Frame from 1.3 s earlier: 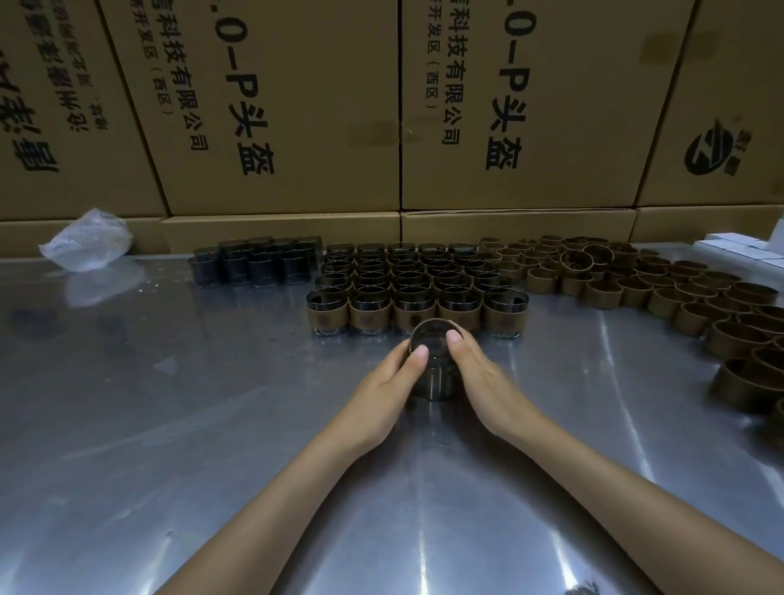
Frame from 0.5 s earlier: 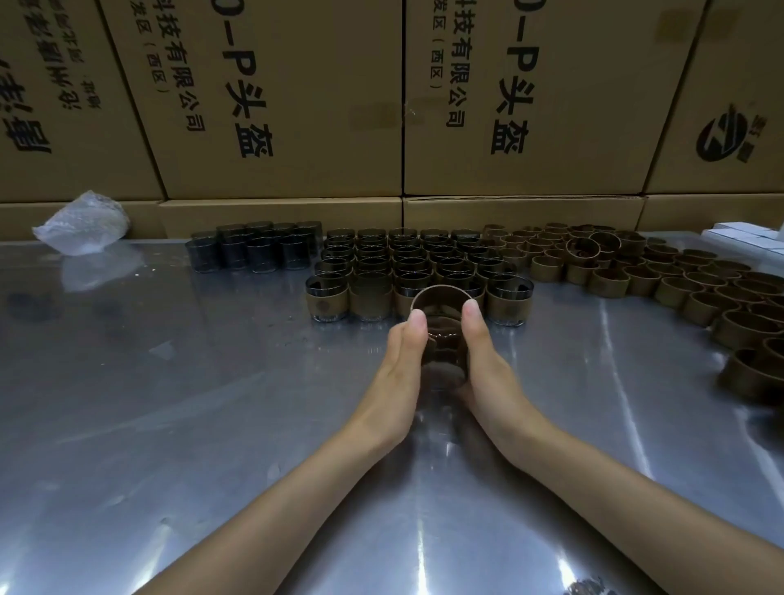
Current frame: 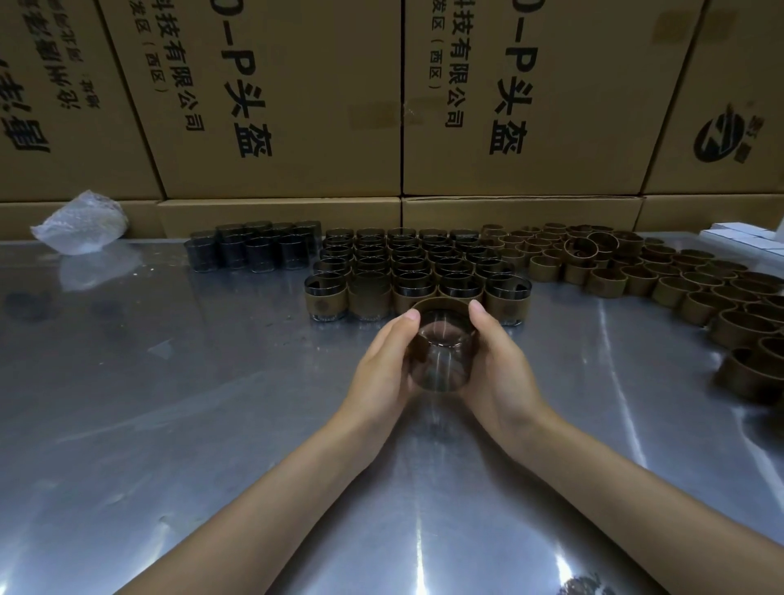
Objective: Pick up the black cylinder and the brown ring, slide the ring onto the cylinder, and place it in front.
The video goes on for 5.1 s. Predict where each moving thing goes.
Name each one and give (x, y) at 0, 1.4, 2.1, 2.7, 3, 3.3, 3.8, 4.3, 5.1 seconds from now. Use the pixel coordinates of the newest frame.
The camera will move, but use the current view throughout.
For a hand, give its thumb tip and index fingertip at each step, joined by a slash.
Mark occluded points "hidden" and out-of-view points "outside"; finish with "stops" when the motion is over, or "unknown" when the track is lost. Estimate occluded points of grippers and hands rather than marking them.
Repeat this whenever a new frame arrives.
black glass cylinder: (441, 352) (447, 341) (451, 392) (444, 367) (507, 336) (520, 328) (518, 323) stops
brown ring sleeve: (442, 328) (447, 339) (450, 379) (444, 371) (508, 339) (520, 332) (518, 327) stops
left hand: (417, 318)/(440, 315) (415, 308)/(458, 331) (425, 316)/(434, 376) (402, 319)/(429, 341) (334, 301)/(343, 292) (302, 296)/(289, 286) (321, 310)/(286, 283) (324, 318)/(310, 287) (315, 318)/(304, 288)
right hand: (467, 305)/(425, 310) (484, 288)/(418, 328) (470, 299)/(473, 365) (433, 377)/(462, 356) (489, 345)/(516, 292) (506, 335)/(539, 286) (491, 324)/(536, 283) (493, 322)/(533, 298) (492, 322)/(533, 289)

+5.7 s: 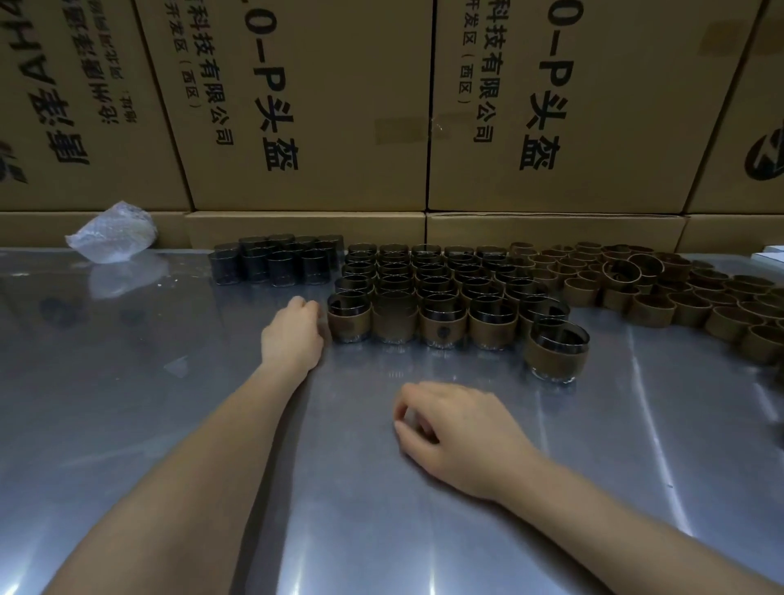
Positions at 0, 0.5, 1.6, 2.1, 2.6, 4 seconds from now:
black glass cylinder: (315, 266) (315, 266) (279, 305) (304, 346) (412, 363) (455, 384)
left hand: (305, 325)/(312, 313) (317, 290)/(322, 269) (317, 324)/(305, 333) (351, 376)/(329, 384) (466, 415)/(457, 359) (470, 418)/(447, 366)
right hand: (393, 419)/(400, 415) (386, 414)/(393, 393) (405, 403)/(405, 404) (414, 390)/(418, 389) (417, 341)/(432, 332) (420, 379)/(463, 335)

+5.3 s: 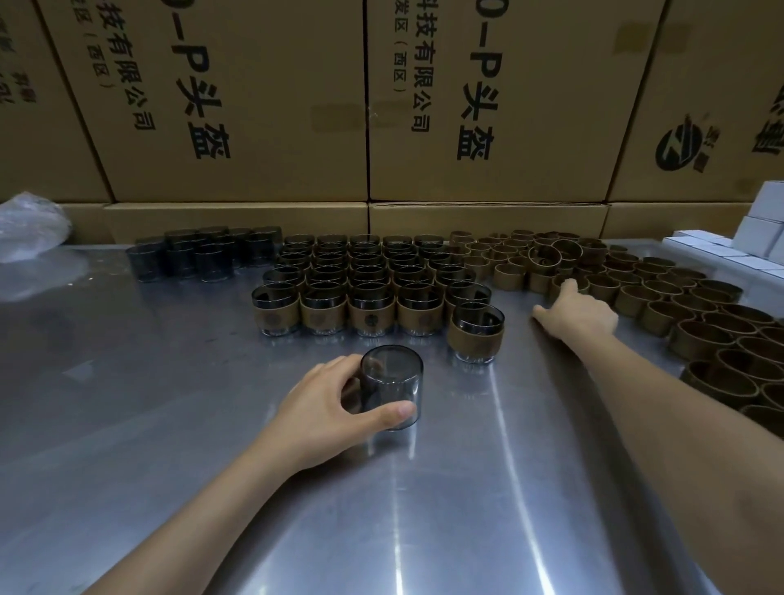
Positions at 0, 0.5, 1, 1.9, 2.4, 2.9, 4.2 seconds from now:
black glass cylinder: (392, 386) (390, 389) (388, 391) (386, 387) (387, 397) (390, 376) (387, 372)
brown ring sleeve: (567, 288) (555, 286) (424, 335) (389, 365) (388, 359) (390, 334) (389, 344)
left hand: (412, 405)/(393, 379) (410, 403)/(390, 379) (412, 407)/(393, 381) (393, 369)/(399, 345) (362, 341)/(394, 339) (367, 325)/(425, 337) (375, 319)/(368, 315)
right hand: (536, 306)/(569, 294) (548, 297)/(552, 290) (412, 340)/(442, 349) (399, 357)/(390, 323) (391, 360)/(390, 330) (383, 343)/(392, 320) (390, 326)/(387, 317)

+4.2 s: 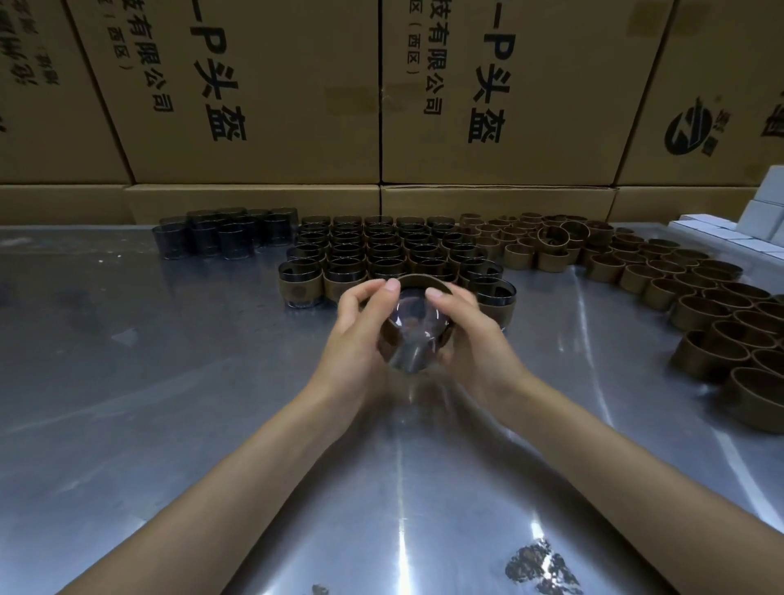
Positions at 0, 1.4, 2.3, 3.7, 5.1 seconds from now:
black glass cylinder: (414, 331) (405, 347) (440, 305) stops
brown ring sleeve: (415, 308) (405, 343) (439, 311) stops
black glass cylinder: (235, 240) (235, 240) (235, 240) (235, 240) (223, 276)
left hand: (404, 284)/(393, 285) (385, 276)/(388, 332) (398, 343)/(410, 324) (259, 262)/(252, 250) (275, 296)/(247, 297)
right hand: (418, 290)/(410, 287) (423, 304)/(419, 337) (446, 311)/(445, 295) (353, 382)/(340, 367) (362, 375)/(355, 362)

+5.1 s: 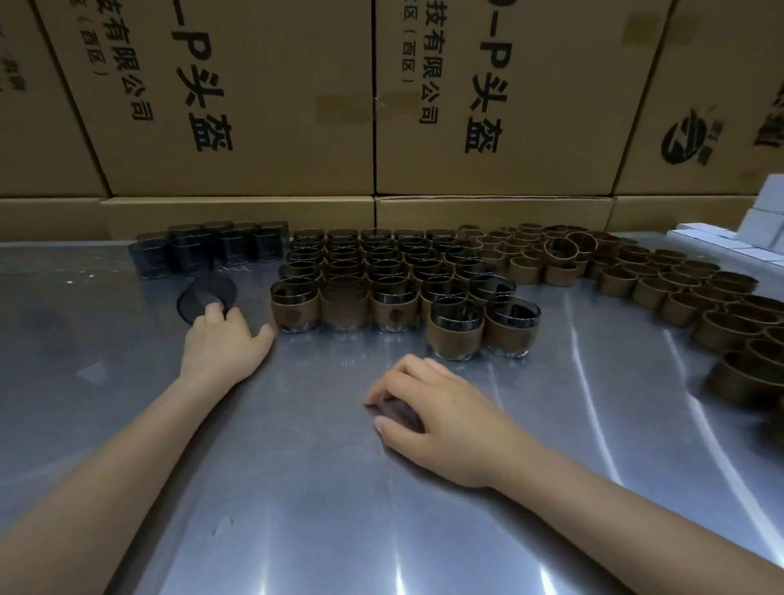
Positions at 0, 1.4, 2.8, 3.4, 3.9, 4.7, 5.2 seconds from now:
black glass cylinder: (207, 301) (433, 375) (442, 385) (440, 389) (455, 418) (450, 396) (444, 390)
brown ring sleeve: hidden hidden hidden (566, 286) (447, 344) (433, 351) (431, 341)
left hand: (266, 319)/(235, 320) (373, 325)/(391, 369) (381, 326)/(406, 360) (387, 324)/(402, 369) (439, 310)/(448, 291) (407, 328)/(423, 346) (422, 332)/(424, 318)
right hand: (371, 416)/(362, 399) (400, 391)/(428, 352) (589, 329)/(617, 305) (539, 300)/(573, 247) (436, 375)/(417, 303) (423, 386)/(420, 325) (436, 355)/(430, 312)

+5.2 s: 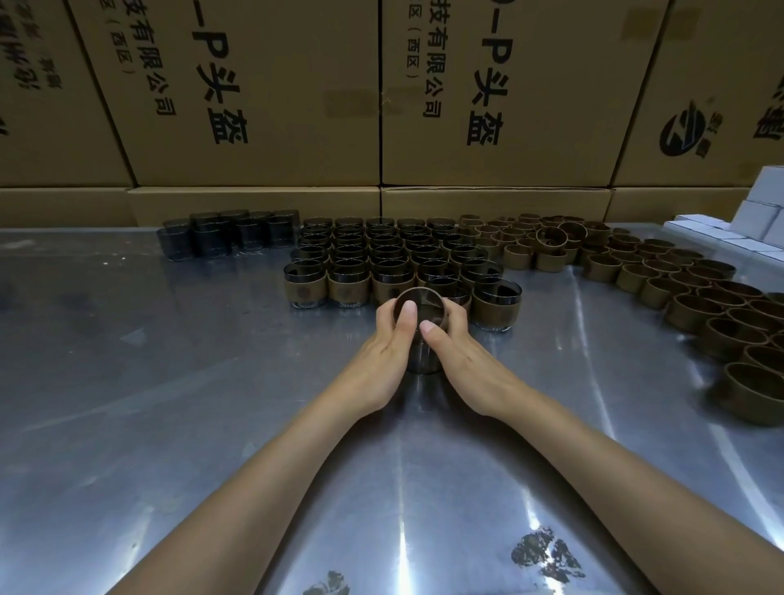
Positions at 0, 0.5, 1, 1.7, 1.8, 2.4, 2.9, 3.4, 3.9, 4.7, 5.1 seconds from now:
black glass cylinder: (421, 341) (426, 326) (430, 318) (432, 313) (427, 312) (417, 312) (424, 301) (432, 349) (431, 358) (402, 337) (394, 322)
brown ring sleeve: (420, 312) (425, 286) (431, 281) (433, 289) (428, 288) (419, 299) (424, 310) (430, 332) (430, 340) (402, 343) (394, 328)
left hand: (411, 301)/(417, 294) (412, 279)/(431, 291) (412, 272)/(433, 277) (406, 271)/(442, 281) (399, 268)/(437, 279) (400, 281)/(421, 325) (395, 290)/(434, 308) (396, 274)/(433, 316) (408, 280)/(436, 326) (425, 346)/(400, 315) (414, 329)/(375, 293)
right hand: (422, 320)/(422, 288) (425, 294)/(422, 278) (441, 290)/(438, 268) (447, 276)/(454, 257) (444, 277)/(440, 263) (434, 295)/(401, 297) (461, 294)/(410, 296) (447, 271)/(432, 323) (444, 274)/(429, 321) (432, 305)/(429, 302) (448, 320)/(458, 283)

